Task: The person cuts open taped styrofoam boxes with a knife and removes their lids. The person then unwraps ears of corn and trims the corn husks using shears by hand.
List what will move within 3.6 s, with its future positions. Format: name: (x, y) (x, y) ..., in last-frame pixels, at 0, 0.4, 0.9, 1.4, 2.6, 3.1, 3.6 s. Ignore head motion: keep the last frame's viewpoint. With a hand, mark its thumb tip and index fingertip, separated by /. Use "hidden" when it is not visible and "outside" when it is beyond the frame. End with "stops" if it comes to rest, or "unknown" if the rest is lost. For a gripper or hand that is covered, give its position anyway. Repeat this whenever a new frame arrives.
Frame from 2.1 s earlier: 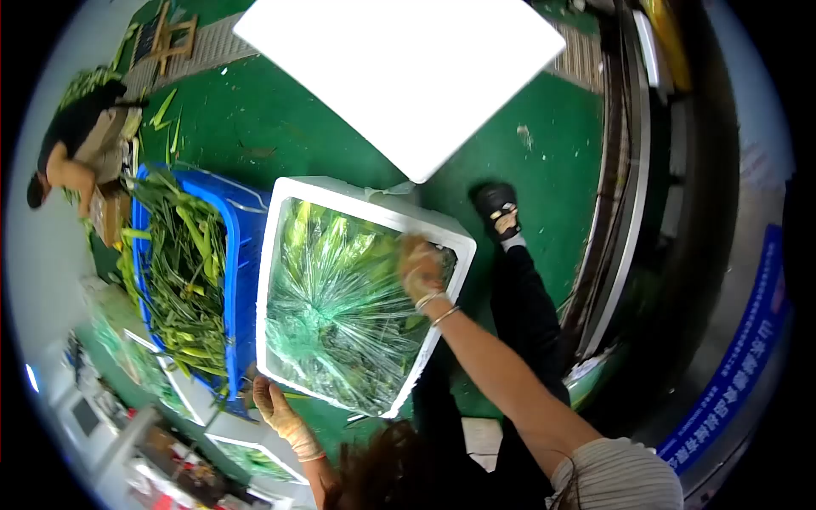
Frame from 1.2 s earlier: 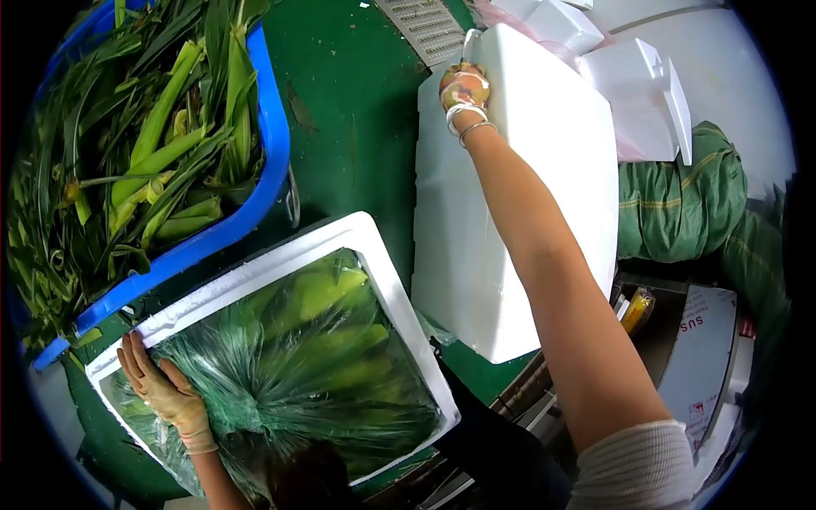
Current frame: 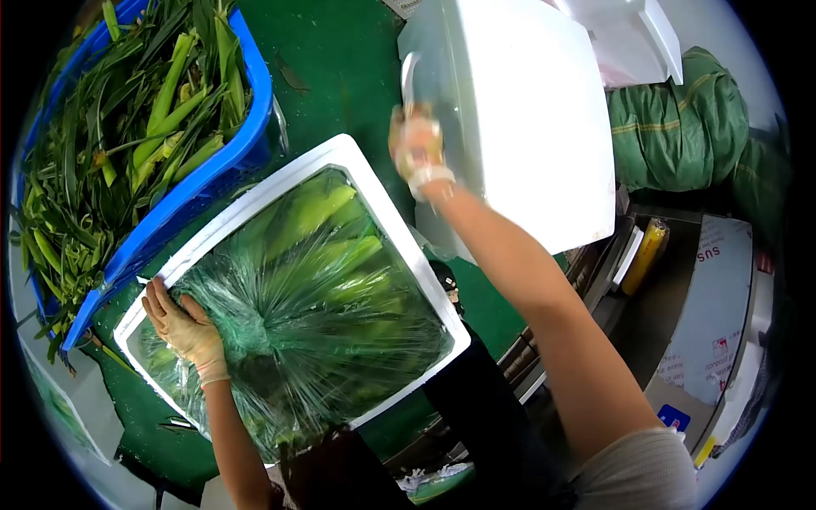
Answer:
white styrofoam lid: (535, 121) (535, 121) (535, 121) (535, 121) (610, 131) outside outside
small curved knife: (408, 89) (437, 45) (437, 37) (450, 125) hidden (528, 4) outside
right hand: (422, 112)/(419, 111) (426, 74)/(432, 75) (426, 67)/(429, 64) (440, 171)/(442, 165) (652, 250)/(655, 257) (548, 32)/(545, 33) outside

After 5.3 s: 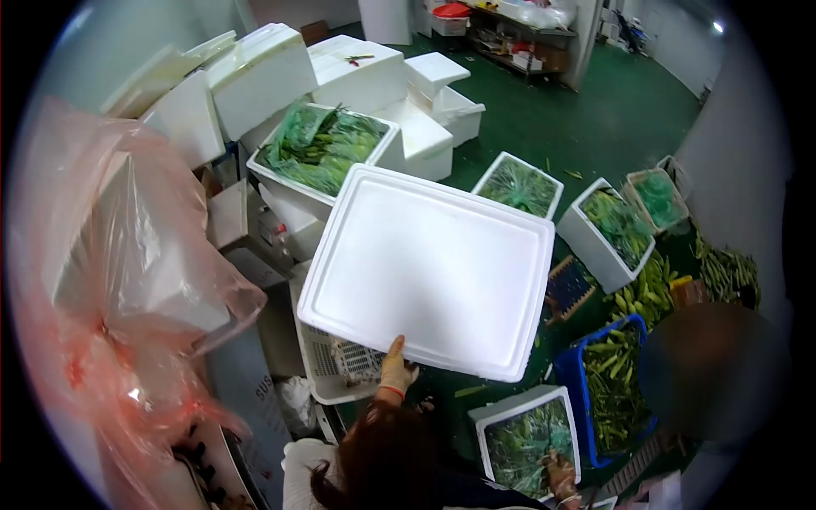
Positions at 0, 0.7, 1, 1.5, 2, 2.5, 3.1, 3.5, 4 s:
white styrofoam lid: (427, 272) (306, 104) (218, 18) (270, 10) hidden hidden hidden hidden hidden
small curved knife: hidden hidden hidden (459, 133) (514, 226) (580, 248) (462, 211) (378, 189) (428, 122)
left hand: (405, 339)/(405, 341) (336, 156)/(333, 159) (220, 61)/(217, 62) (271, 23)/(273, 23) (464, 177)/(464, 183) (529, 206)/(524, 211) (560, 254)/(554, 251) (504, 328)/(504, 324) (485, 250)/(491, 253)
right hand: (551, 460)/(550, 465) (558, 291)/(561, 294) (559, 270)/(563, 266) (461, 139)/(466, 149) (508, 226)/(506, 237) (571, 244)/(566, 253) (502, 297)/(497, 305) (394, 193)/(395, 191) (429, 126)/(437, 128)

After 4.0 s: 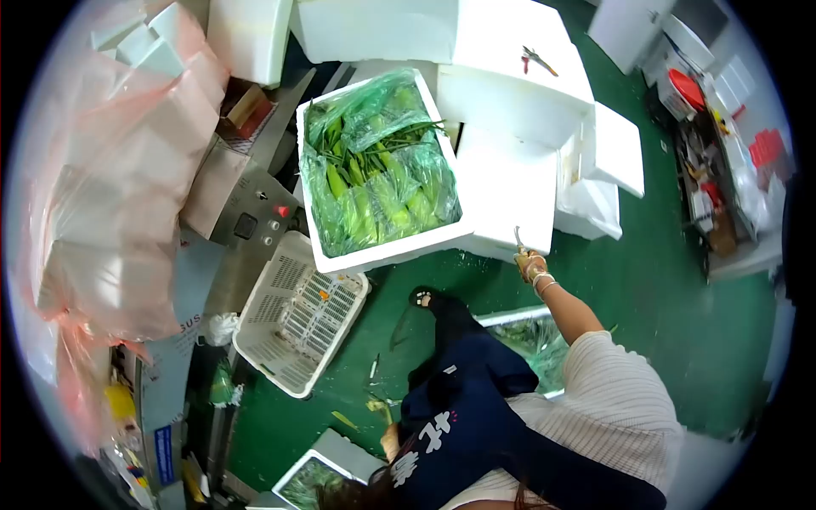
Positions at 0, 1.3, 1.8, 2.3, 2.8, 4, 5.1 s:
red-handled shears: (533, 59) hidden (335, 343) (389, 496) outside (478, 440) (451, 488)
blue plastic basket of husks: outside outside outside outside outside outside (436, 505)
left hand: (398, 423)/(403, 426) (469, 372)/(473, 378) (519, 364)/(522, 356) (502, 415)/(500, 411) (479, 435)/(478, 431) outside (493, 498)/(494, 497)
right hand: (515, 252)/(523, 258) (456, 148)/(452, 151) (374, 346)/(363, 363) (400, 500)/(402, 496) outside (481, 458)/(476, 457) (455, 490)/(449, 491)

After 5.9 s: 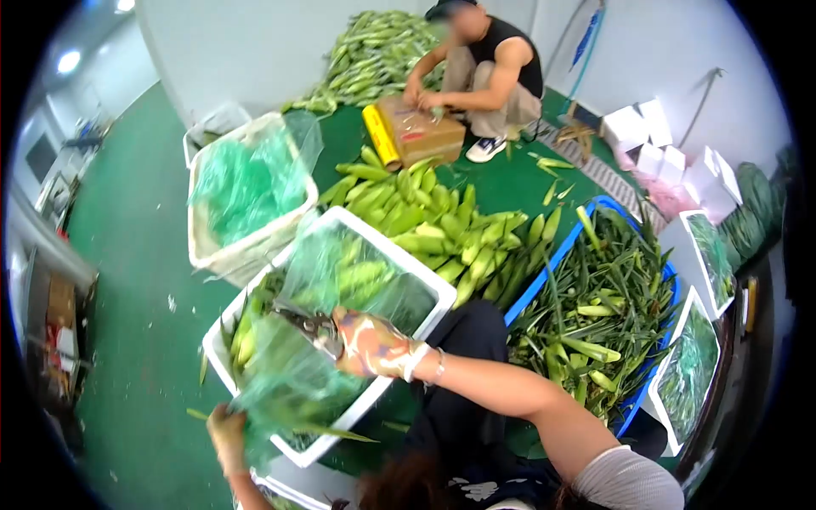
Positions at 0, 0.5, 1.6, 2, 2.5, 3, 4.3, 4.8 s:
red-handled shears: (319, 331) (600, 375) hidden hidden hidden (526, 243) (651, 375) (621, 365)
green plastic liner bag: (319, 338) (318, 339) (332, 324) (312, 337) (328, 327) (340, 341) (341, 324) (341, 324)
ear of corn in green husk: hidden hidden (335, 286) (335, 286) (335, 286) (335, 286) (354, 291) (601, 309)
left hand: (245, 416)/(242, 410) (216, 439)/(209, 437) (373, 448)/(372, 455) (238, 375)/(217, 362) (216, 336)/(217, 334) (262, 437)/(262, 437) (363, 319)/(343, 303) (596, 327)/(607, 297)
right hand: (345, 344)/(350, 329) (588, 376)/(604, 354) (483, 245)/(490, 254) (361, 299)/(360, 283) (370, 223)/(374, 218) (519, 250)/(529, 244) (651, 380)/(650, 355) (605, 377)/(629, 359)

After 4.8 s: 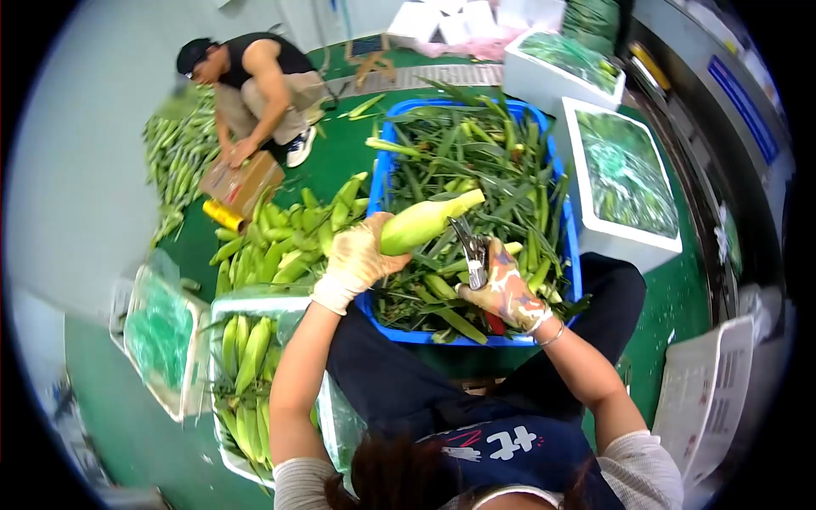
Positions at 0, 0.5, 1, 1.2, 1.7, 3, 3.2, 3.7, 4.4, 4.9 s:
red-handled shears: (476, 261) (519, 266) (508, 294) (508, 276) (497, 300) (535, 313) (506, 323) (447, 267) (512, 237) (527, 251)
ear of corn in green husk: (418, 223) (428, 235) (456, 234) (471, 261) (436, 303) (275, 276) (275, 276) hidden hidden hidden
ear of corn in green husk: (269, 381) (269, 381) (269, 381) (269, 381) (269, 381) (269, 381) (258, 356) (382, 214) (468, 221) (426, 242)
left hand: (404, 254)/(392, 219) (422, 248)/(449, 221) (472, 264)/(454, 236) (470, 286)/(460, 249) (446, 313)/(467, 293) (243, 293)/(239, 293) (257, 357)/(250, 351) (372, 237)/(363, 204) (449, 222)/(480, 196) (427, 219)/(431, 214)
right hand: (462, 288)/(484, 247) (497, 282)/(511, 261) (489, 320)/(510, 288) (498, 303)/(502, 267) (493, 333)/(479, 312) (531, 288)/(519, 295) (498, 323)/(495, 320) (430, 296)/(458, 252) (492, 259)/(499, 243) (510, 260)/(524, 256)

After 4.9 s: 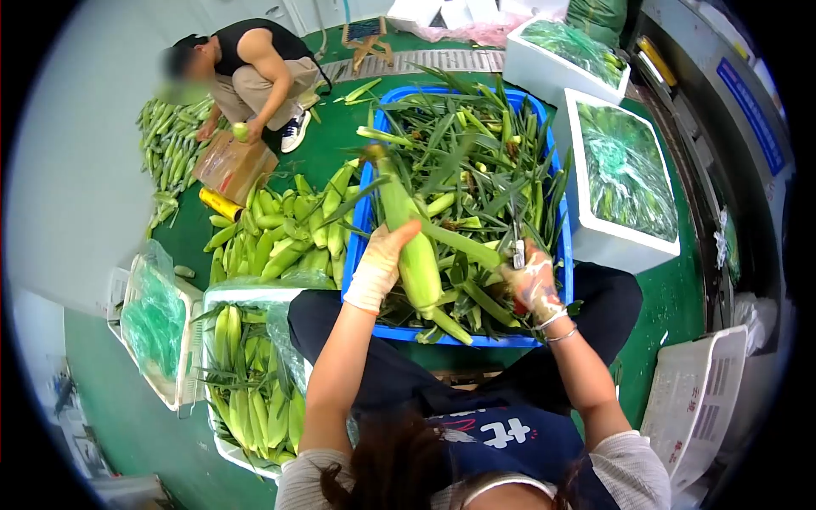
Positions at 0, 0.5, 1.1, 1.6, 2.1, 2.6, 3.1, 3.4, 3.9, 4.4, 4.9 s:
red-handled shears: (518, 252) (475, 267) (472, 238) (555, 263) (520, 285) (448, 317) (498, 244) (483, 276) (507, 250) (481, 296) (472, 304)
ear of corn in green husk: (411, 242) (419, 209) (418, 264) (262, 223) (240, 266) hidden hidden hidden hidden hidden hidden
ear of corn in green husk: (255, 418) (255, 418) (255, 418) (255, 418) (254, 419) (233, 226) (472, 199) (455, 241) (439, 248) (417, 204) (396, 245)
left hand: (412, 219)/(418, 212) (428, 242)/(407, 207) (424, 247)/(437, 238) (243, 234)/(255, 232) (255, 404)/(246, 400) (209, 206)/(226, 198) (447, 179)/(430, 168) (477, 232)/(458, 208) (447, 259)/(444, 218) (371, 187)/(372, 172) (367, 230)/(364, 215)
right hand: (500, 261)/(514, 257) (464, 296)/(482, 257) (448, 267)/(462, 223) (531, 249)/(547, 221) (499, 287)/(503, 271) (434, 344)/(442, 290) (471, 258)/(495, 235) (466, 300)/(492, 267) (498, 273)/(503, 277) (461, 316)/(478, 288) (465, 306)/(460, 318)

